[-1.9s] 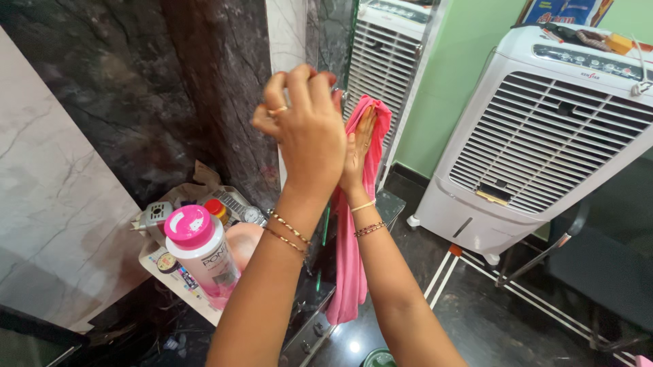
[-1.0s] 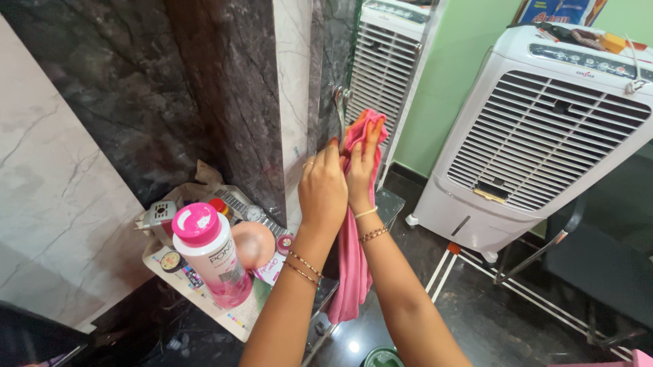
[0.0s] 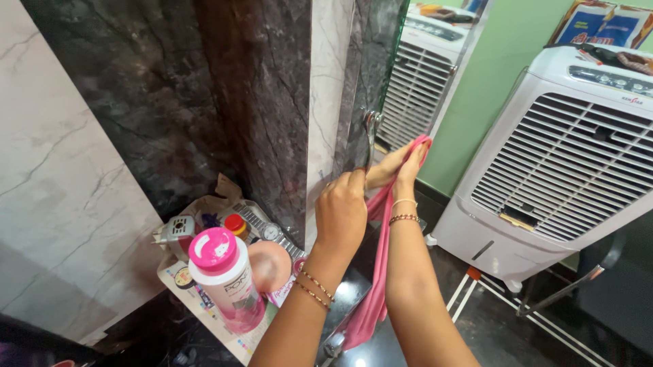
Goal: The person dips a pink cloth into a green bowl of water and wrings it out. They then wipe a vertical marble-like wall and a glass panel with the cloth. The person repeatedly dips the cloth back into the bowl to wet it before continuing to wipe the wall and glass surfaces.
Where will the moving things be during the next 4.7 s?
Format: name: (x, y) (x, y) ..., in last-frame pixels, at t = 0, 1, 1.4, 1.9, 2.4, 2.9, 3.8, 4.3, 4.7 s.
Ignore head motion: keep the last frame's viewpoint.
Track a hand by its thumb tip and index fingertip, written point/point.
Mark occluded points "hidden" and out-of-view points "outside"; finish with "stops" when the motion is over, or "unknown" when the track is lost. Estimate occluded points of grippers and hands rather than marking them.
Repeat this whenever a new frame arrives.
pink cloth: (382, 240) (369, 257) (355, 325) (381, 283) (344, 327) (357, 304) (363, 308) (378, 277) (381, 266)
left hand: (355, 186)/(360, 173) (357, 186)/(358, 180) (377, 195)/(360, 182) (357, 184)/(360, 178) (359, 189)/(359, 181) (354, 185)/(358, 178) (358, 188)/(359, 176) (369, 193)/(362, 175) (364, 188)/(363, 173)
right hand: (422, 145)/(428, 137) (404, 163)/(412, 153) (401, 198)/(393, 192) (356, 234)/(347, 228) (351, 215)/(343, 208) (331, 256)/(322, 250) (380, 216)/(361, 211) (388, 203)/(370, 196) (380, 215)/(365, 211)

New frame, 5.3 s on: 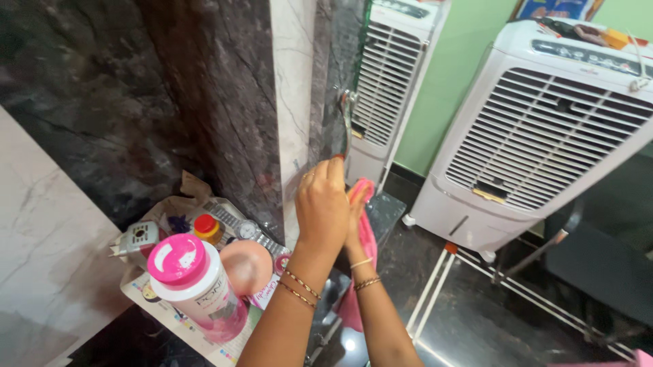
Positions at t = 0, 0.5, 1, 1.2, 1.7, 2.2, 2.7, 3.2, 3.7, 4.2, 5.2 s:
pink cloth: (366, 245) (361, 278) (362, 266) (354, 303) (343, 297) (342, 301) (334, 331) (328, 336) (334, 289) (343, 267) (381, 239)
left hand: (346, 179)/(338, 159) (364, 186)/(341, 160) (333, 170)/(336, 157) (334, 172)/(337, 160) (332, 167)/(335, 157) (335, 168)/(337, 156) (333, 167)/(337, 156) (333, 172)/(337, 162) (341, 177)/(336, 166) (344, 178)/(337, 166) (354, 176)/(338, 157)
right hand: (343, 196)/(359, 181) (378, 183)/(364, 183) (335, 231)/(330, 221) (361, 208)/(342, 204) (327, 251)/(324, 241) (318, 255)/(329, 238) (319, 252)/(326, 241) (337, 243)/(338, 239) (349, 186)/(355, 176) (354, 178)/(347, 166) (378, 181)/(358, 179)

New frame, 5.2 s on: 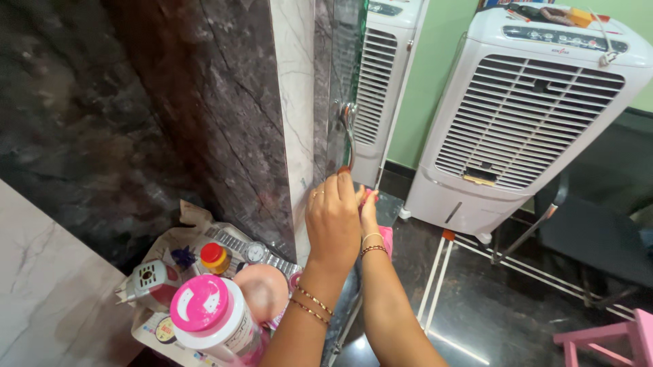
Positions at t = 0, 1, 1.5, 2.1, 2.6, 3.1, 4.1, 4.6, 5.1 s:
pink cloth: (385, 241) (357, 330) (372, 304) (398, 294) (418, 289) (398, 272) (403, 276) (403, 41) (350, 11)
left hand: (362, 187)/(345, 171) (347, 188)/(346, 173) (360, 208)/(350, 174) (405, 245)/(398, 243) (432, 220)/(418, 226) (416, 214)/(401, 211) (363, 228)/(338, 208) (363, 163)/(343, 138) (362, 160)/(352, 136)
right hand: (374, 185)/(354, 185) (328, 268)/(330, 255) (391, 253)/(393, 234) (426, 238)/(428, 219) (387, 337)/(415, 308) (405, 303)/(401, 306) (448, 226)/(442, 214) unknown

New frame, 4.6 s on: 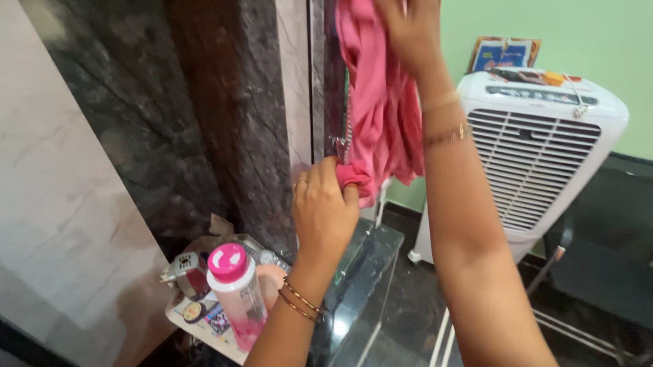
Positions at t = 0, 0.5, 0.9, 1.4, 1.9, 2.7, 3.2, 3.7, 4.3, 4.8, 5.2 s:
pink cloth: (373, 102) (345, 83) (339, 120) (343, 83) (380, 16) (386, 54) (372, 106) (381, 135) (349, 160) (349, 202) (341, 258)
left hand: (350, 180)/(336, 162) (351, 179)/(344, 163) (361, 198)/(350, 190) (378, 161)/(368, 143) (382, 94)/(376, 71) (381, 124)/(385, 105) (384, 130)/(383, 110) (375, 186)/(374, 177) (347, 236)/(346, 232) (334, 256)/(332, 253) (327, 273)/(326, 262)

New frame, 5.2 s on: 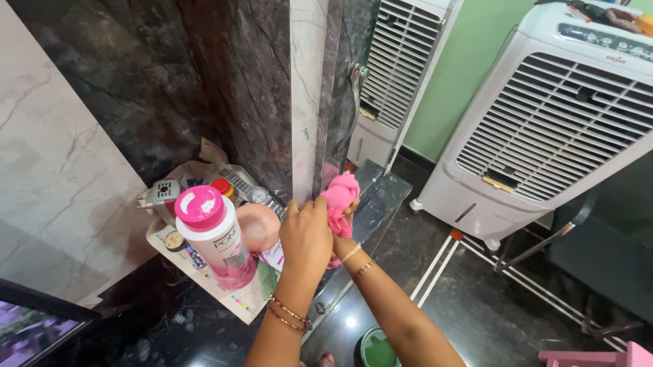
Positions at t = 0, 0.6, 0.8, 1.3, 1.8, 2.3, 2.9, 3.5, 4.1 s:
pink cloth: (340, 204) (374, 109) (388, 100) (382, 125) (401, 59) (384, 105) (379, 143) (364, 168) (353, 204)
left hand: (321, 220)/(321, 209) (332, 200)/(335, 176) (340, 195)/(344, 176) (348, 198)/(349, 186) (354, 182)/(353, 158) (356, 182)/(360, 168) (351, 194)/(355, 184) (360, 204)/(360, 193) (345, 217)/(345, 208)
right hand: (323, 196)/(351, 176) (391, 99)/(409, 83) (423, 55)/(443, 39) (393, 108)/(412, 93) outside (387, 92)/(413, 78) (406, 109)/(418, 101) (332, 181)/(341, 165) (317, 214)/(316, 202)

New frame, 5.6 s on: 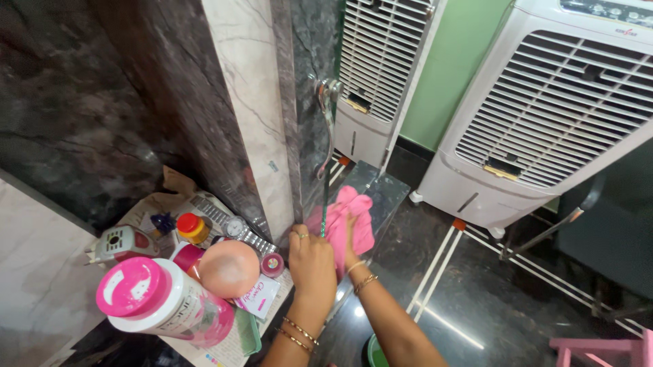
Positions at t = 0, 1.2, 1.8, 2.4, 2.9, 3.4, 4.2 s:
pink cloth: (347, 224) (355, 209) (329, 256) (325, 261) (316, 291) (337, 277) (295, 41)
left hand: (323, 248)/(314, 245) (333, 268)/(330, 264) (320, 315)/(316, 307) (316, 339)/(315, 330) (316, 340)/(314, 333) (327, 339)/(321, 334) (262, 169)/(261, 122)
right hand: (334, 216)/(347, 200) (379, 166)/(386, 158) (335, 235)/(343, 225) (321, 233)/(326, 221) (305, 277)/(297, 262) (309, 291)/(302, 281) outside

